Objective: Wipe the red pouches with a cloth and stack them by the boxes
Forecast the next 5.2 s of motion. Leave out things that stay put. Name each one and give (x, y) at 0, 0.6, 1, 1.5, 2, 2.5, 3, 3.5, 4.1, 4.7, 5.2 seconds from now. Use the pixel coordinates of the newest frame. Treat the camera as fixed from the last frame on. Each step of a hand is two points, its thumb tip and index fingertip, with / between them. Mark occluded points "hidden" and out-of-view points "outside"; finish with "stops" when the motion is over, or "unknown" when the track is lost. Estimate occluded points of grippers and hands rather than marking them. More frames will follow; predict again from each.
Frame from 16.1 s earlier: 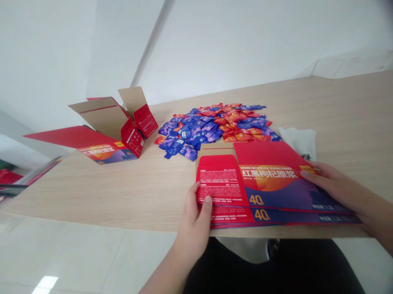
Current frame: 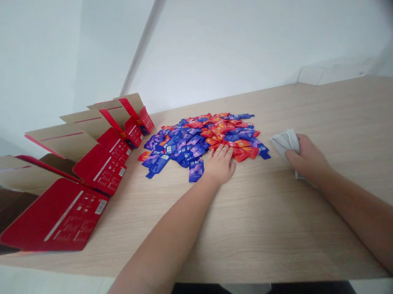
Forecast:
white cloth: (287, 147) (285, 144) (266, 163) (239, 169) (236, 194) (233, 180) (220, 190) (227, 176) (226, 177) (221, 190) (228, 173)
red pouch: hidden hidden (231, 185) (228, 189) (222, 190) (217, 199) (225, 203) (226, 198) (227, 199) (228, 201) (226, 197)
left hand: (235, 163)/(232, 150) (241, 166)/(240, 157) (246, 206)/(238, 185) (236, 216)/(229, 167) (230, 221)/(224, 168) (222, 229)/(219, 176) (232, 228)/(224, 172) (232, 224)/(221, 172) (233, 226)/(221, 170) (234, 219)/(223, 173) (232, 219)/(224, 174)
right hand: (286, 149)/(291, 137) (284, 151)/(286, 136) (265, 172)/(261, 159) (247, 176)/(232, 164) (239, 203)/(232, 190) (243, 187)/(231, 172) (230, 200)/(219, 199) (236, 183)/(228, 180) (236, 183)/(226, 180) (236, 196)/(222, 193) (241, 182)/(229, 174)

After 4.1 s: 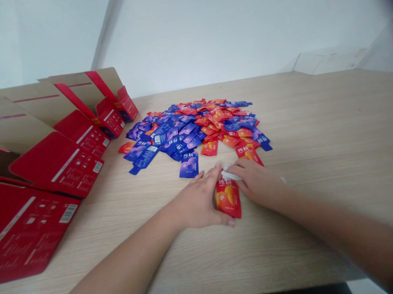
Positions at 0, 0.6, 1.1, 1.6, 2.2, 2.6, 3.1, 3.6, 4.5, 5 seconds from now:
white cloth: (231, 174) (228, 189) (236, 168) (229, 182) (234, 207) (234, 171) (233, 196) (233, 165) (240, 165) (243, 164)
red pouch: (228, 197) (228, 200) (227, 197) (228, 201) (228, 196) (230, 197) (232, 201) (236, 193) (120, 204) (114, 210)
left hand: (236, 228)/(220, 164) (237, 219)/(223, 167) (235, 219)/(225, 168) (236, 228)/(220, 165) (236, 233)/(224, 169) (237, 231)/(223, 170) (243, 229)/(225, 170) (253, 211)/(230, 172) (127, 211)/(123, 192) (124, 218)/(118, 200)
right hand: (237, 178)/(226, 175) (238, 193)/(222, 190) (242, 177)/(230, 169) (235, 184)/(224, 182) (244, 208)/(230, 212) (239, 174)/(230, 169) (238, 199)/(221, 196) (241, 171)/(234, 171) (247, 170)/(237, 163) (247, 167)/(239, 159)

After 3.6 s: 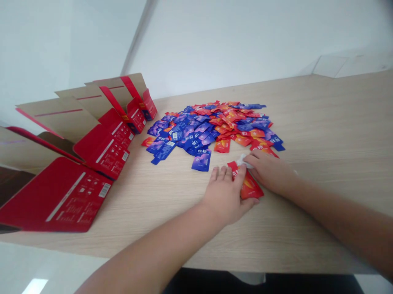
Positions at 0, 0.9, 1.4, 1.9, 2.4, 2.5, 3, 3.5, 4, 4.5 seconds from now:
white cloth: (244, 161) (251, 162) (254, 161) (303, 143) (292, 152) (289, 154) (245, 201) (246, 170) (245, 202) (246, 163)
red pouch: (247, 183) (144, 186) (140, 189) (137, 192) stops
red pouch: (264, 149) (264, 149) (264, 149) (264, 149) (262, 179) (251, 192) (243, 198) (241, 197) (240, 193) (243, 193)
left hand: (262, 202)/(241, 167) (149, 192)/(145, 178) (147, 198)/(142, 183) (261, 210)/(259, 178) (290, 218)/(287, 198) (280, 235)/(281, 213) (244, 226)/(233, 170) (248, 225)/(234, 170) (251, 225)/(234, 171) (252, 222)/(233, 169)
right hand: (252, 167)/(244, 167) (258, 166)/(248, 160) (258, 163)/(251, 156) (297, 129)/(298, 127) unknown

